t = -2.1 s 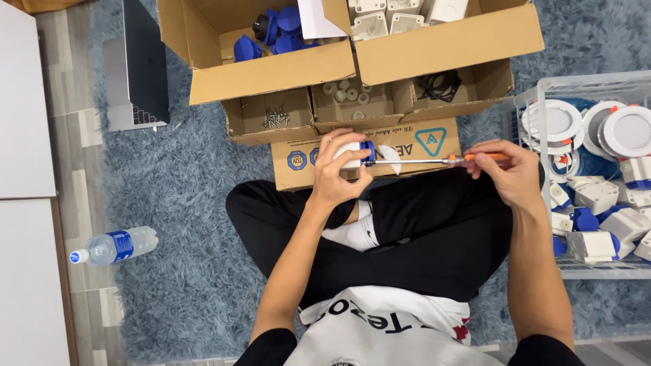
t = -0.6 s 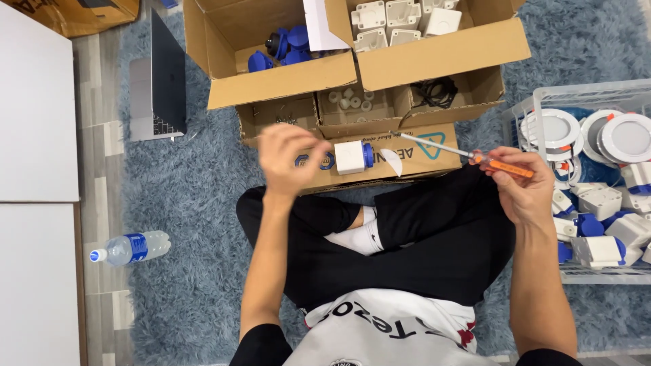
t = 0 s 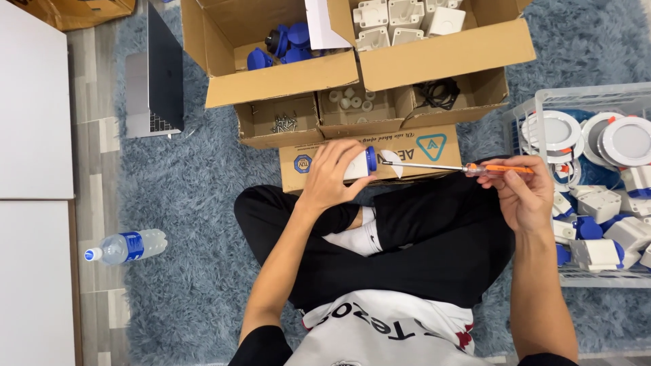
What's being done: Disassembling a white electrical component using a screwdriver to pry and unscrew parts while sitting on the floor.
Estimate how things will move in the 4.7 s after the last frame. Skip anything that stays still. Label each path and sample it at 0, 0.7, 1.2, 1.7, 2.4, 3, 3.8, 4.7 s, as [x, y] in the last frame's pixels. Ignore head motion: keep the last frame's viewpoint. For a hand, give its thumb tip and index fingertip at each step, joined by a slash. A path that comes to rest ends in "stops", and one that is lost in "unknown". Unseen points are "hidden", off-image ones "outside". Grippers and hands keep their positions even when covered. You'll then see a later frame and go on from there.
orange-handled screwdriver: [460, 168] [446, 173] [443, 172] stops
left hand: [376, 177]/[363, 148] [372, 173]/[367, 162] [372, 174]/[372, 162] stops
right hand: [509, 172]/[507, 166] [490, 175]/[490, 167] [485, 168]/[481, 165] [473, 182]/[473, 168] [470, 178]/[470, 167] [468, 170]/[467, 163] [467, 172]/[465, 168] [466, 182]/[471, 167]

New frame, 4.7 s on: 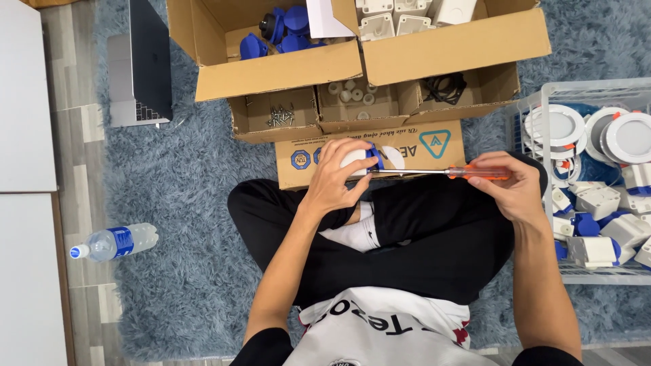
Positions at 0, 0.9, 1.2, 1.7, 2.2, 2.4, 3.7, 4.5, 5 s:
orange-handled screwdriver: [444, 172] [445, 169] [445, 173] [451, 171] [462, 176] [468, 176] [426, 148] stops
blue lidded socket with black back: [373, 159] [374, 159] [374, 159] [376, 159] [375, 159] [374, 155] [374, 161] [361, 165] [364, 162]
left hand: [370, 172]/[376, 162] [367, 172]/[376, 162] [367, 172]/[377, 163] [372, 169]/[378, 164] [377, 168]/[377, 164] [380, 167]/[381, 167] [378, 181]/[380, 141] [371, 181]/[371, 151] [374, 179]/[374, 149]
right hand: [471, 182]/[477, 167] [474, 181]/[478, 164] [478, 166]/[473, 161] [482, 179]/[484, 170] [493, 188]/[498, 182] [501, 187]/[506, 181] [451, 151]/[455, 146] [420, 175]/[424, 171] [396, 172]/[397, 161]

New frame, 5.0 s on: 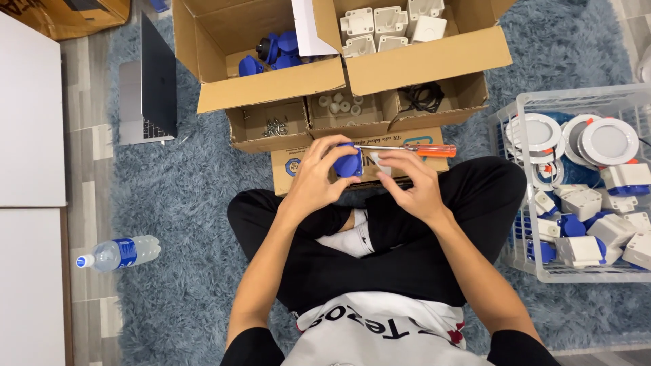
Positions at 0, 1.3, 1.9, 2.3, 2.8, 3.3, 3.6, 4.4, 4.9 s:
orange-handled screwdriver: [399, 148] [399, 148] [404, 150] [425, 164] [404, 198] [411, 196] [400, 206] [399, 202] [394, 211]
blue lidded socket with black back: [349, 165] [308, 187] [322, 186] [323, 185] [332, 191] stops
left hand: [359, 180]/[357, 152] [293, 196]/[308, 167] [300, 182]/[320, 169] [300, 177]/[323, 168] [313, 179]/[329, 175] [325, 175]/[342, 180] [327, 173]/[343, 174] [324, 169]/[340, 172] [327, 172]/[344, 176]
right hand: [378, 173]/[378, 163] [450, 101]/[445, 91] [394, 150]/[387, 150] [430, 165]/[415, 164] [405, 193]/[384, 192] [402, 195]/[381, 193] [395, 202]/[372, 200] [395, 196]/[374, 196] [387, 208]/[367, 204]

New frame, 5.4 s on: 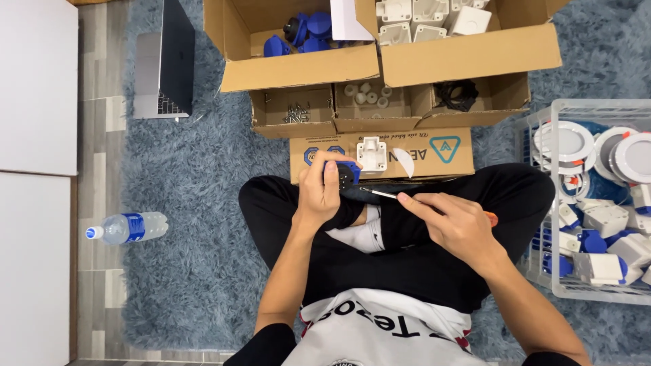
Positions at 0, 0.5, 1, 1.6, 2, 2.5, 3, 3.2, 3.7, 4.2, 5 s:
orange-handled screwdriver: [429, 204] [428, 202] [418, 212] [469, 156] [435, 146] stops
blue lidded socket with black back: [344, 175] [355, 180] [361, 181] [319, 177] [347, 185] [364, 193] [375, 199] [373, 201] [372, 205] [370, 208] [366, 211]
left hand: [330, 160]/[349, 160] [346, 159]/[364, 164] [352, 163]/[369, 166] [295, 175]/[315, 164] [350, 205]/[348, 165] [357, 197]/[370, 179] [360, 198]/[380, 176] [359, 195]/[380, 177] [340, 190]/[375, 176] [343, 189]/[380, 179] [342, 191]/[374, 172]
right hand: [424, 200]/[401, 197] [418, 195]/[395, 195] [408, 209]/[389, 200] [461, 156]/[444, 146] [428, 148]/[415, 145] [400, 194]/[399, 179] [372, 211]/[383, 180] [372, 214]/[383, 184] [378, 220]/[382, 195] [407, 174]/[396, 189] [366, 233]/[381, 191]

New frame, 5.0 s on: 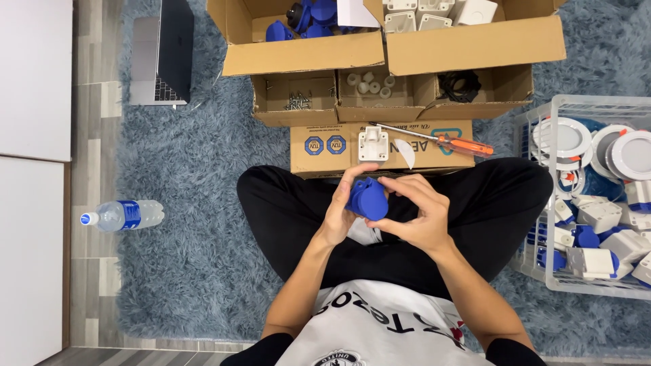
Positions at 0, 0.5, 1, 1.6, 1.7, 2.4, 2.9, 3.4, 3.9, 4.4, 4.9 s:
blue lidded socket with black back: [367, 199] [373, 196] [374, 191] [378, 188] [379, 189] [379, 191] [384, 195] [382, 192] [381, 193] [383, 194] [385, 190]
left hand: [344, 179]/[376, 161] [360, 194]/[379, 174] [387, 212]/[377, 168] [376, 194]/[376, 167] [382, 201]/[375, 169] [378, 199]/[375, 168] [385, 212]/[380, 174] [385, 210]/[384, 183] [378, 201]/[378, 174] [386, 211]/[387, 182] [386, 206]/[382, 178]
right hand: [367, 221]/[383, 179] [370, 212]/[384, 177] [399, 198]/[395, 172] [395, 197]/[393, 185] [394, 200]/[393, 179] [394, 199]/[395, 185] [401, 191]/[399, 175] [407, 194]/[399, 170] [396, 202]/[395, 198] [401, 198]/[397, 175] [404, 198]/[399, 168]

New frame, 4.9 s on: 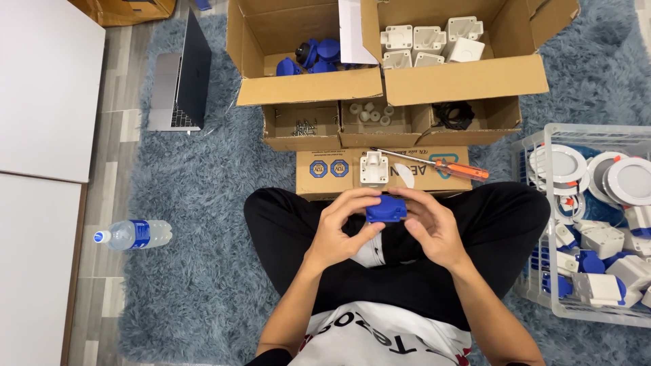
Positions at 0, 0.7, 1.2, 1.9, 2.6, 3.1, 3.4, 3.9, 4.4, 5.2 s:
left hand: [386, 225]/[382, 198] [385, 221]/[383, 197] [384, 218]/[378, 187] [380, 215]/[378, 192] [378, 221]/[372, 188] [385, 227]/[375, 187] [377, 216]/[373, 186] [387, 231]/[376, 186] [383, 228]/[380, 197] [383, 224]/[379, 196]

